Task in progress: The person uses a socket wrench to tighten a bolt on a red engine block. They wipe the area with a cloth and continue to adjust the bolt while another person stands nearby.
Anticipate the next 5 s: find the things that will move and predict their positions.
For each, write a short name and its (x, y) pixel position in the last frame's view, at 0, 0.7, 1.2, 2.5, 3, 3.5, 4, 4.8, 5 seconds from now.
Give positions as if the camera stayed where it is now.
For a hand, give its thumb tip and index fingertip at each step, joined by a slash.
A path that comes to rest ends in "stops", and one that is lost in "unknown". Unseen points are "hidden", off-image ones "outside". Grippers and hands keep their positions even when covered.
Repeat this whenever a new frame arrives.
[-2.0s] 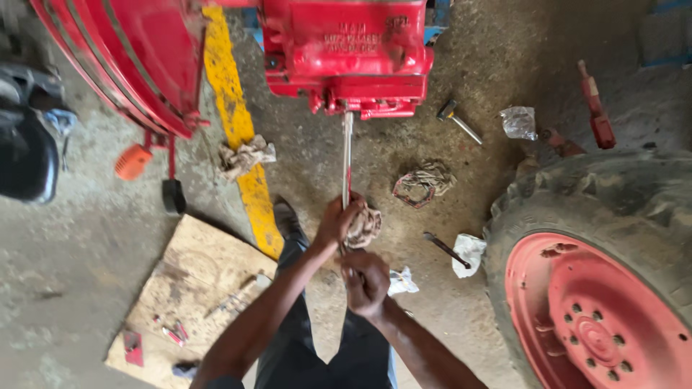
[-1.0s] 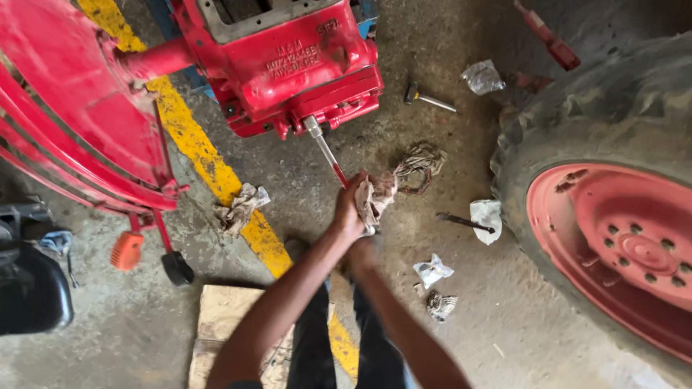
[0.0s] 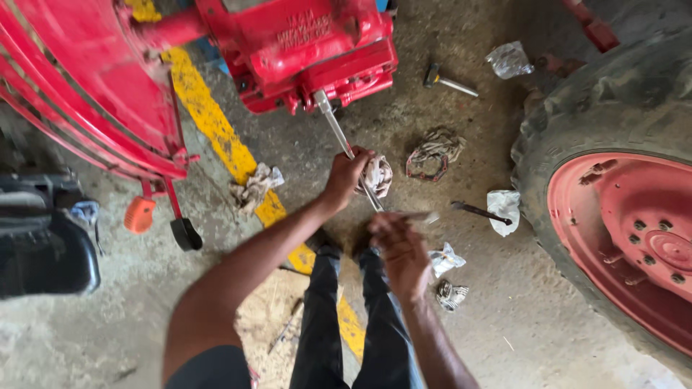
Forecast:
L-shaped steel socket wrench: (353, 160) (335, 160) (336, 153) (339, 159) (343, 159) (345, 154) (347, 159) (339, 159) (344, 153)
crumpled pinkish-white cloth: (376, 176) (359, 182) (365, 174) (364, 185) (365, 179) (372, 172) (375, 176) (365, 184) (370, 176)
left hand: (369, 150)/(370, 160) (357, 148)/(356, 154) (357, 139)/(358, 145) (359, 159)/(368, 154) (362, 152)/(370, 153) (359, 145)/(364, 146) (363, 152)/(368, 149) stops
right hand: (411, 233)/(391, 220) (333, 227)/(317, 238) (354, 213)/(350, 214) (412, 178)/(410, 182) (309, 229)/(302, 235) (327, 261)/(335, 240) (438, 177)/(426, 179) (303, 214)/(297, 209) (316, 204)/(315, 206)

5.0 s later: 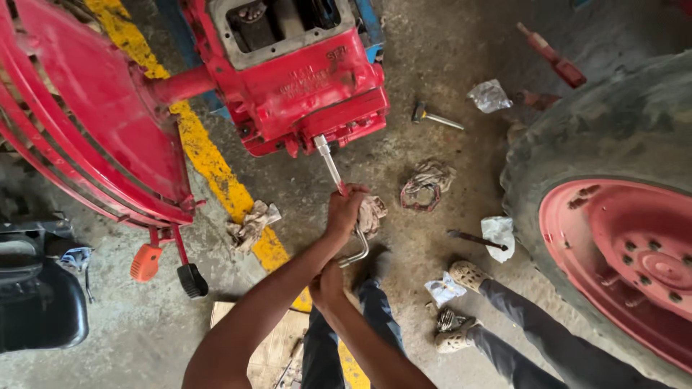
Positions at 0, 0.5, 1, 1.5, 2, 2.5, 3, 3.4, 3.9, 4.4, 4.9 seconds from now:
L-shaped steel socket wrench: (345, 193) (336, 194) (349, 200) (356, 204) (357, 207) (353, 214) (340, 213) (339, 211) (333, 201) (341, 177) (346, 186)
crumpled pinkish-white cloth: (371, 214) (363, 218) (372, 227) (382, 234) (382, 235) (381, 238) (370, 235) (365, 234) (356, 219) (365, 194) (367, 194)
left hand: (361, 190)/(368, 189) (365, 196)/(371, 193) (370, 204)/(377, 196) (379, 218)/(381, 207) (373, 208)/(381, 205) (361, 215)/(372, 224) (348, 211)/(360, 222) (351, 206)/(358, 216) (351, 196)/(352, 200) (354, 173)/(358, 174) (361, 171)/(362, 175)
right hand: (319, 245)/(318, 246) (346, 257)/(335, 255) (324, 282)/(340, 257) (326, 291)/(314, 273) (390, 251)/(386, 223) (366, 270)/(358, 266) (343, 258)/(337, 254) (412, 232)/(411, 228) (368, 274)/(356, 259) (335, 285)/(319, 283) (340, 259)/(331, 241)

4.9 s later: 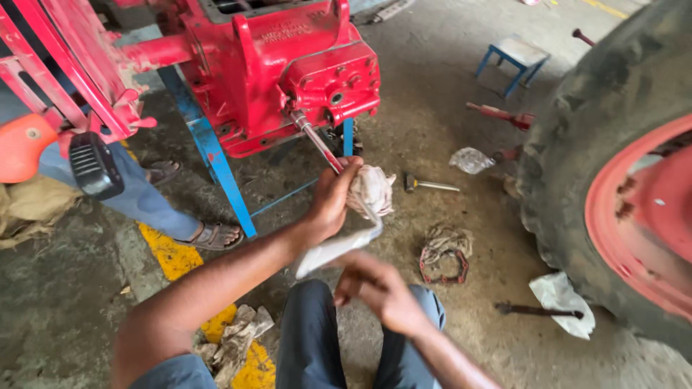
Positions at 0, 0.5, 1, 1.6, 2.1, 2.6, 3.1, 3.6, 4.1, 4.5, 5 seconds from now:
L-shaped steel socket wrench: (344, 176) (350, 175) (350, 191) (353, 190) (363, 186) (364, 186) (361, 183) (354, 187) (351, 171) (348, 166) (345, 176)
crumpled pinkish-white cloth: (371, 191) (368, 186) (360, 182) (358, 173) (362, 167) (359, 163) (356, 157) (351, 156) (382, 182) (394, 187) (381, 193)
left hand: (357, 159)/(359, 166) (353, 156)/(355, 158) (341, 148)/(351, 149) (338, 137)/(348, 141) (340, 126)/(350, 132) (333, 123)/(342, 118) (328, 114)/(338, 117) (325, 113)/(333, 115) (355, 146)/(362, 151) (371, 155)/(372, 151) (364, 165)/(367, 160)
right hand: (357, 290)/(339, 264) (363, 278)/(347, 266) (363, 291)/(336, 268) (350, 269)/(336, 261) (360, 262)/(347, 258) (356, 261)/(344, 257) (373, 224)/(364, 224) (409, 231)/(389, 201) (358, 245)/(335, 249) (317, 274)/(318, 258) (449, 178)/(442, 162)

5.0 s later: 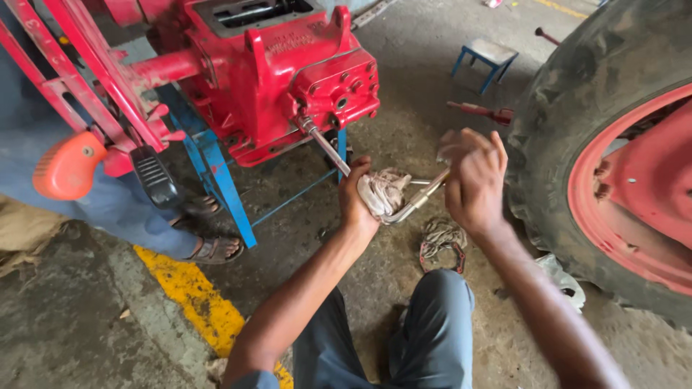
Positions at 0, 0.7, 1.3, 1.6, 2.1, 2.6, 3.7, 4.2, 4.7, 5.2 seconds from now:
L-shaped steel socket wrench: (350, 176) (341, 173) (351, 171) (360, 185) (376, 178) (376, 166) (400, 173) (388, 168) stops
crumpled pinkish-white cloth: (383, 191) (378, 193) (393, 187) (398, 207) (411, 195) (412, 174) (407, 164) (421, 179) stops
left hand: (365, 166)/(367, 160) (353, 165)/(362, 160) (365, 163)/(373, 162) (375, 181)/(381, 180) (389, 167)/(393, 166) (393, 152)/(398, 150) (386, 139)/(388, 147) (400, 158)/(409, 159) (405, 155)/(412, 156) (401, 149)/(403, 157)
right hand: (452, 171)/(445, 156) (414, 184)/(427, 199) (422, 185)/(434, 190) (426, 203)/(437, 208) (436, 189)/(447, 196) (410, 213)/(411, 210) (401, 232)/(396, 220) (465, 137)/(456, 139) (386, 252)/(375, 247) (367, 252)/(365, 229)

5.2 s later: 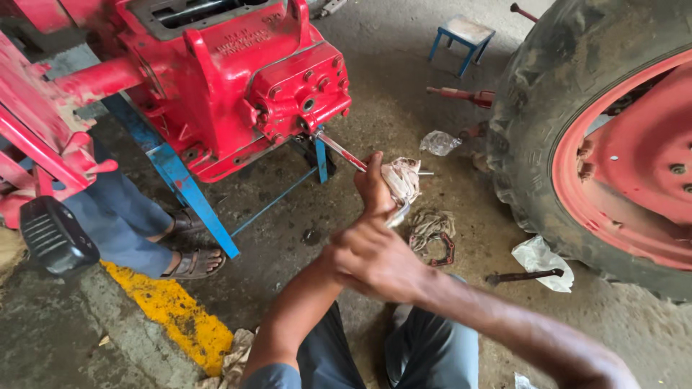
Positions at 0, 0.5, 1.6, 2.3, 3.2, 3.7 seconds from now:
L-shaped steel socket wrench: (363, 169) (360, 171) (355, 177) (390, 170) (390, 164) (389, 161)
crumpled pinkish-white cloth: (401, 180) (399, 184) (396, 189) (430, 184) (425, 180) (427, 175)
left hand: (377, 148)/(380, 155) (375, 153)/(383, 153) (369, 161)/(374, 160) (406, 157)/(410, 155) (407, 155)/(416, 156) (405, 151)/(415, 156)
right hand: (345, 270)/(340, 248) (450, 128)/(443, 128) (391, 202)/(398, 199) (445, 194)/(447, 185) (455, 157)/(459, 153) (457, 161)/(457, 150)

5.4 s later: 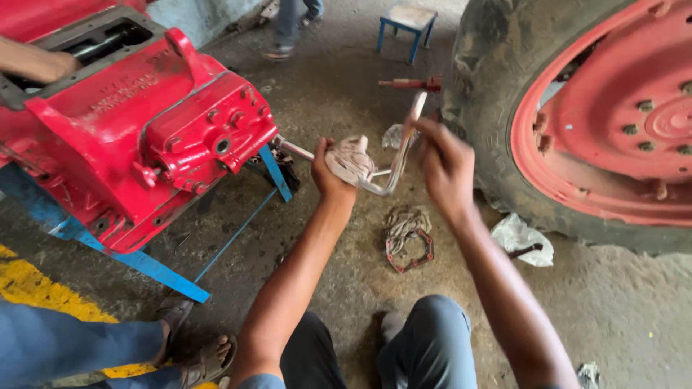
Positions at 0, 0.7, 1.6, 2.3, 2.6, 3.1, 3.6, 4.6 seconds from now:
L-shaped steel socket wrench: (351, 176) (353, 176) (348, 170) (331, 163) (362, 179) (354, 176) (349, 171) (346, 180)
crumpled pinkish-white cloth: (350, 159) (343, 153) (333, 146) (365, 164) (362, 159) (366, 160) (360, 157) (351, 164)
left hand: (318, 132)/(330, 136) (313, 130)/(325, 135) (297, 121)/(310, 124) (342, 141)/(354, 146) (337, 135)/(354, 143) (337, 140)/(350, 136) (335, 133)/(344, 129) (316, 133)/(321, 140)
right hand: (434, 155)/(420, 134) (384, 205)/(381, 198) (387, 212)/(380, 188) (383, 198)/(386, 193) (381, 225)/(361, 236) (352, 247)/(353, 234) (364, 249)/(355, 244) (346, 261)/(334, 259)

